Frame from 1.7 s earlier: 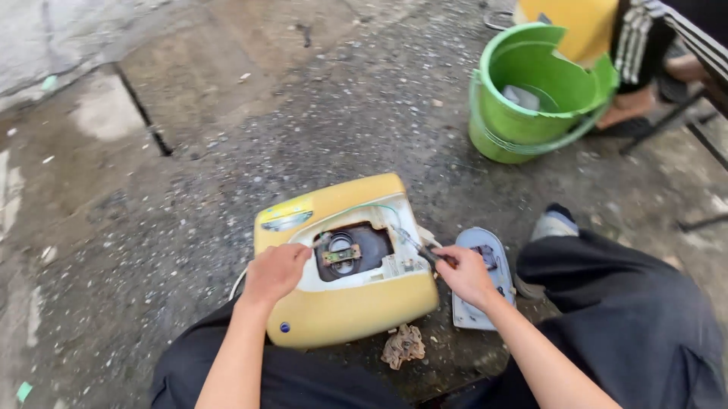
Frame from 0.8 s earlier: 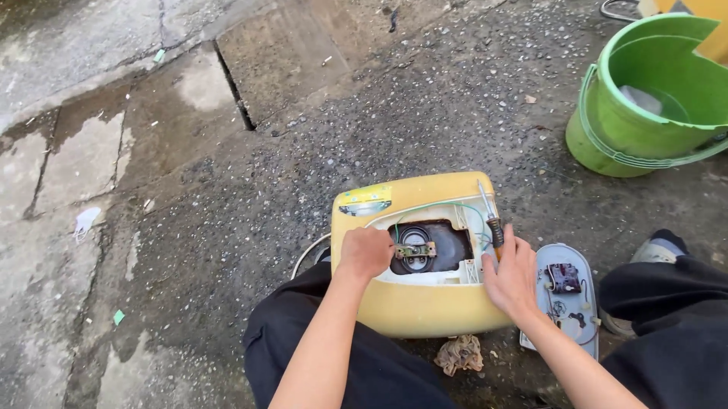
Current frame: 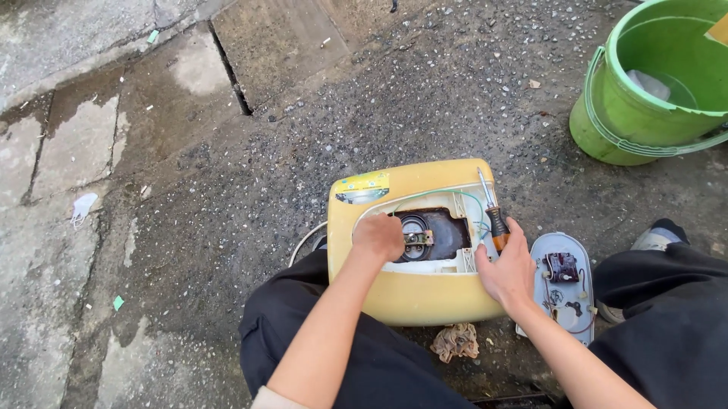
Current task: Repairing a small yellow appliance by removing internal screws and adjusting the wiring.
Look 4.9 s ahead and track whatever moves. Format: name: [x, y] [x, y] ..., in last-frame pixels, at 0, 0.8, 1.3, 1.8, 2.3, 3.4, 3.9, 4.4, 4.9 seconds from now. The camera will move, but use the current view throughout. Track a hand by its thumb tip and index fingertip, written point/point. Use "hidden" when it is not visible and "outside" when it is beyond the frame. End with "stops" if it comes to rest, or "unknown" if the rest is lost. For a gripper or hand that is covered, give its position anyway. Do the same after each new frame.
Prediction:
left hand: [397, 234]/[391, 240] [407, 237]/[407, 246] [396, 222]/[398, 226] [413, 230]/[413, 238] [422, 230]/[407, 239] [413, 229]/[412, 241] [410, 225]/[405, 236] [401, 219]/[399, 234] [402, 226]/[404, 239]

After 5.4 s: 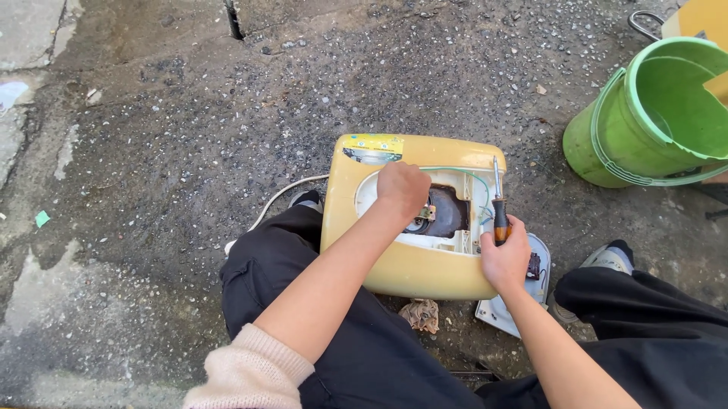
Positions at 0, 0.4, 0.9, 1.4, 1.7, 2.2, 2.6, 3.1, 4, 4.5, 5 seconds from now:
left hand: [409, 185]/[406, 199] [413, 192]/[408, 209] [408, 190]/[406, 202] [412, 195]/[412, 212] [413, 200]/[413, 213] [407, 187]/[404, 199] [415, 196]/[410, 205] [409, 188]/[407, 197] [406, 190]/[405, 200] [412, 198]/[410, 208] [412, 201]/[406, 208]

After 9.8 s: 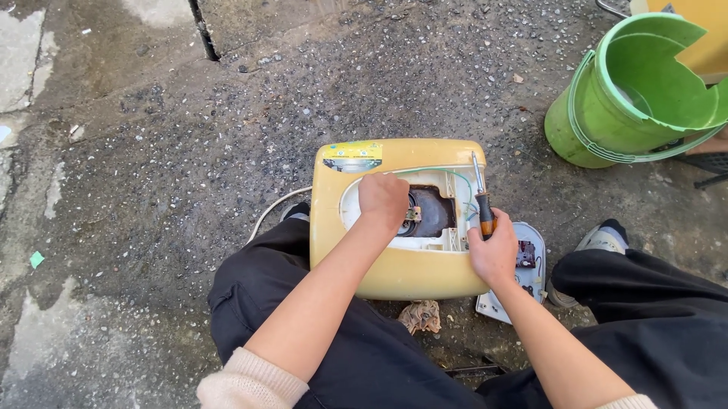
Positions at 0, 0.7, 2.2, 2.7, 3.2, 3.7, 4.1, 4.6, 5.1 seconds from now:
left hand: [391, 199]/[391, 204] [388, 195]/[387, 203] [390, 199]/[388, 209] [392, 196]/[391, 207] [389, 202]/[388, 209] [398, 201]/[399, 213] [402, 207]/[408, 217] [389, 194]/[389, 200] [395, 205]/[396, 212]

